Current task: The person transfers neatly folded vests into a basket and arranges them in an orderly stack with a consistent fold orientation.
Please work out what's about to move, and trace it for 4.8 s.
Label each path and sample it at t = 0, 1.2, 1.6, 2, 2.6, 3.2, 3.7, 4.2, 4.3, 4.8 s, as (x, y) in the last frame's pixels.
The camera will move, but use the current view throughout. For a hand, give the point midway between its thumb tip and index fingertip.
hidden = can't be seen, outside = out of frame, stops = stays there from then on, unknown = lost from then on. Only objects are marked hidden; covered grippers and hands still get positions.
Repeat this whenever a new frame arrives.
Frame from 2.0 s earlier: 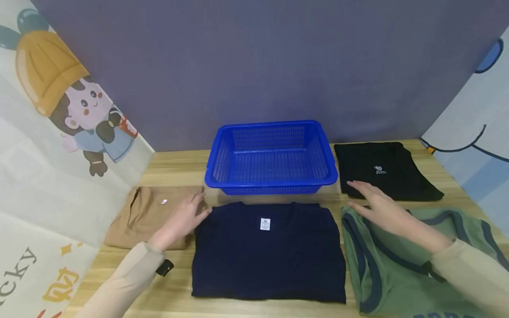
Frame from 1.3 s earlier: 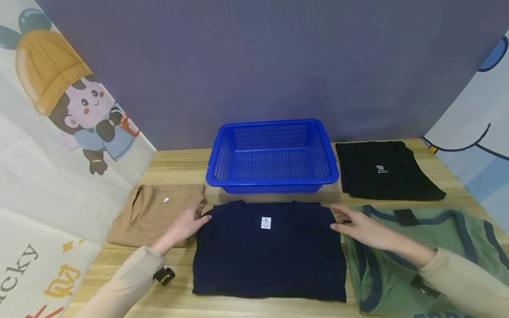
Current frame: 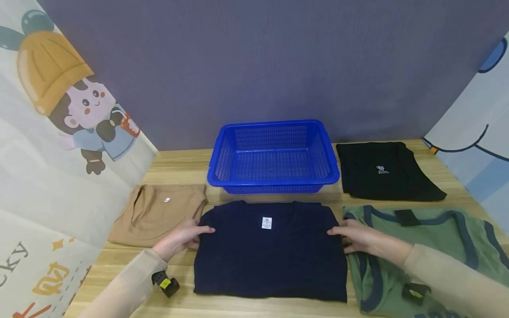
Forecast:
navy folded vest: (270, 251) (271, 249) (273, 249) (276, 248) (284, 246) (287, 222) (283, 201) (285, 177) (285, 173) (283, 156)
left hand: (212, 230) (217, 232) (218, 231) (218, 231) (218, 225) (215, 204) (212, 184) (218, 164) (218, 161) (219, 146)
right hand: (337, 232) (326, 235) (330, 235) (336, 233) (351, 224) (358, 197) (354, 180) (349, 154) (349, 149) (344, 128)

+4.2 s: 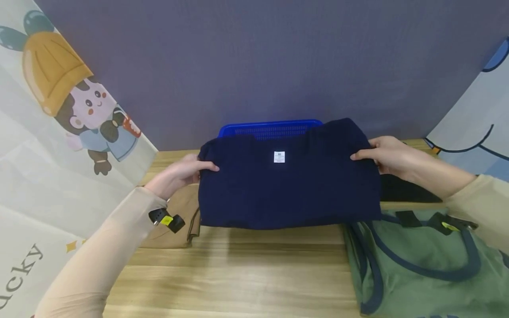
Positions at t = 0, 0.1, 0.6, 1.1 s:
navy folded vest: (288, 178) (287, 174) (284, 157) hidden
left hand: (219, 165) (219, 162) (220, 147) unknown
right hand: (353, 153) (353, 149) (347, 127) unknown

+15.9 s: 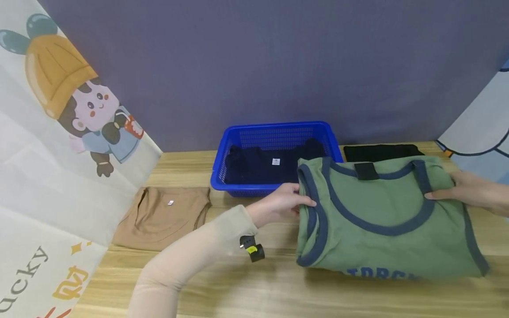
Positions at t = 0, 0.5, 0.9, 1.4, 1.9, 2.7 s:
green vest with blue trim: (386, 218) (364, 204) (353, 198) (339, 186) (323, 173) (308, 148)
left hand: (319, 202) (302, 193) (293, 187) (279, 178) (267, 166) (255, 143)
right hand: (435, 190) (407, 178) (395, 174) (383, 161) (369, 143) (351, 121)

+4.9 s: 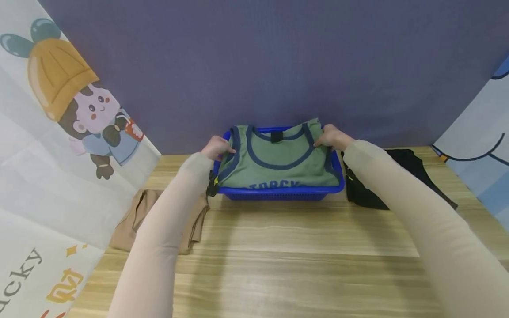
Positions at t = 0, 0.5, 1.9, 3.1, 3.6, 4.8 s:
green vest with blue trim: (278, 160) (277, 157) (276, 167) (275, 172) stops
left hand: (232, 149) (236, 150) (232, 157) (223, 155) (205, 162) (154, 183)
right hand: (323, 136) (319, 134) (320, 141) (291, 150) (276, 167) (231, 226)

